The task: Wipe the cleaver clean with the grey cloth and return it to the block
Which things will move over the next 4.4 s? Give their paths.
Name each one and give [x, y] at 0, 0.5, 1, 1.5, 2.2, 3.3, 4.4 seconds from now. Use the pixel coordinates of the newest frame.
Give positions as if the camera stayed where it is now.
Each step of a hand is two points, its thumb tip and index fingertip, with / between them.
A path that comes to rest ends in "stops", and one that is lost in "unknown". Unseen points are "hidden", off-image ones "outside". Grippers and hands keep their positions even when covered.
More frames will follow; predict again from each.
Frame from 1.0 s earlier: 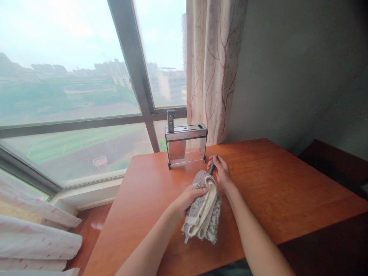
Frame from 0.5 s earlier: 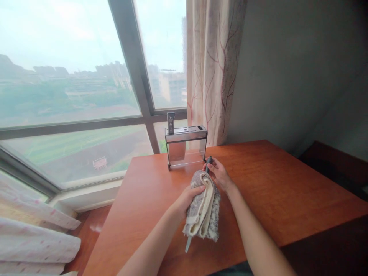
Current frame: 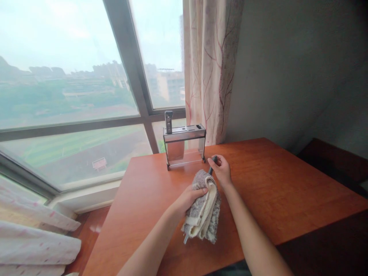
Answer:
grey cloth: [202, 207] [200, 214] [200, 214] [185, 186] [149, 168] [172, 168] hidden
honing steel with black handle: [210, 171] [217, 175] [218, 176] [217, 169] [194, 178] [188, 168] [178, 173]
left hand: [208, 190]/[210, 190] [208, 197]/[211, 196] [209, 198]/[211, 195] [182, 171]/[186, 169] [138, 168]/[146, 159] [163, 168]/[169, 162] unknown
right hand: [209, 160]/[212, 157] [224, 156]/[224, 158] [225, 156]/[225, 158] [236, 156]/[234, 161] [212, 179]/[210, 182] [205, 181]/[203, 180] [199, 187]/[197, 191]

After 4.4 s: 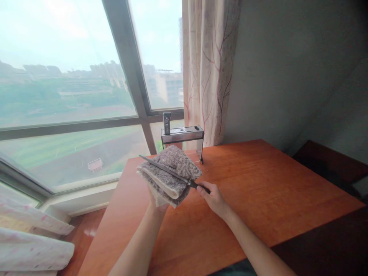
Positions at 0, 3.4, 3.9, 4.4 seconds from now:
grey cloth: hidden [158, 178] [148, 178] [159, 179]
honing steel with black handle: [175, 175] [181, 189] [175, 193] [178, 197]
right hand: [197, 189]/[195, 193] [184, 195]/[187, 196] [187, 205]/[189, 210] [181, 204]/[183, 215]

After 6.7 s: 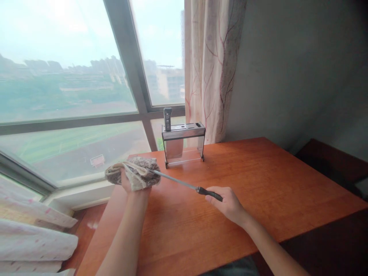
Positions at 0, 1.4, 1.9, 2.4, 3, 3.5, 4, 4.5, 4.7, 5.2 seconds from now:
grey cloth: [136, 173] [189, 195] [193, 192] [201, 181] [210, 170] [210, 170] [209, 171] [203, 177] stops
honing steel with black handle: [187, 185] [195, 158] [193, 159] [208, 154] [226, 148] [227, 150] [225, 149] [216, 147] stops
left hand: [124, 165]/[134, 162] [191, 179]/[197, 180] [190, 172]/[201, 181] [200, 182]/[206, 194] [203, 184]/[198, 195] [200, 184]/[195, 193] [201, 186]/[197, 193] [204, 185]/[202, 194] [204, 185]/[202, 190] [204, 184]/[203, 194]
right hand: [207, 196]/[203, 195] [208, 157]/[202, 159] [195, 175]/[189, 180] unknown

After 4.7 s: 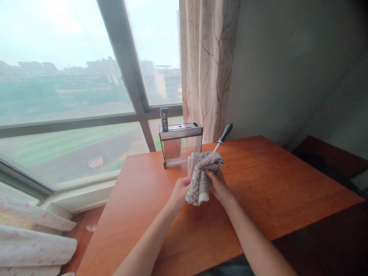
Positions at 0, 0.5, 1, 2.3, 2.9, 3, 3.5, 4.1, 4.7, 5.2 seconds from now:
grey cloth: [202, 176] [203, 176] [202, 177] [207, 171] [225, 164] stops
honing steel with black handle: [217, 146] [215, 148] [215, 148] [219, 148] [213, 159] [215, 164] [206, 175] [207, 171] [200, 175] [201, 176]
left hand: [202, 185]/[201, 189] [202, 184]/[201, 194] [202, 183]/[201, 191] [198, 181]/[194, 193] [196, 188]/[191, 195] [196, 189]/[190, 196] [198, 185]/[196, 192] [194, 179]/[194, 191] [194, 183]/[194, 187] [195, 184]/[194, 190]
right hand: [206, 170]/[205, 166] [207, 170]/[205, 166] [204, 172]/[204, 167] [214, 165]/[212, 162] [240, 160]/[228, 155] [241, 160]/[227, 154] [231, 159]/[221, 154] [230, 160]/[222, 156] [234, 159]/[226, 155] [231, 161]/[227, 156]

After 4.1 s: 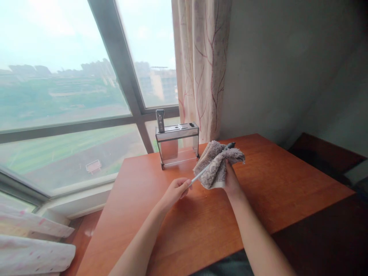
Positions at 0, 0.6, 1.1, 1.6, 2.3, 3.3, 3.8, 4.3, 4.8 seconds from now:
honing steel with black handle: [204, 171] [197, 175] [199, 176] [194, 177] [199, 177] [196, 175] [197, 179] [195, 175] [197, 179]
left hand: [191, 180]/[191, 191] [191, 183]/[191, 187] [192, 184]/[192, 190] [191, 181]/[188, 187] [191, 182]/[190, 187] [188, 181]/[186, 182] [191, 179]/[191, 192] [189, 181]/[190, 183] [193, 179]/[196, 189]
right hand: [226, 159]/[219, 155] [230, 158]/[223, 154] [227, 160]/[223, 155] [222, 162]/[221, 156] [231, 158]/[226, 154] [226, 158]/[223, 156] [225, 159]/[219, 156] [225, 159]/[219, 156] [223, 162]/[219, 159]

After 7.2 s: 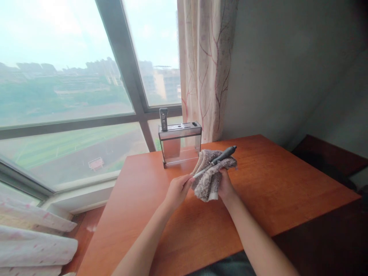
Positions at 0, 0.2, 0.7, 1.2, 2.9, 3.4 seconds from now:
grey cloth: [211, 176] [206, 171] [214, 167] [211, 173] hidden [219, 168]
honing steel with black handle: [210, 165] [204, 160] [205, 163] [210, 164] [213, 172] [204, 161]
left hand: [193, 180]/[194, 187] [191, 178]/[191, 185] [197, 178]/[197, 187] [197, 181]/[196, 187] [196, 182]/[197, 195] [195, 181]/[194, 188]
right hand: [217, 166]/[211, 166] [207, 168]/[209, 162] [210, 171]/[214, 165] [219, 168]/[215, 164] unknown

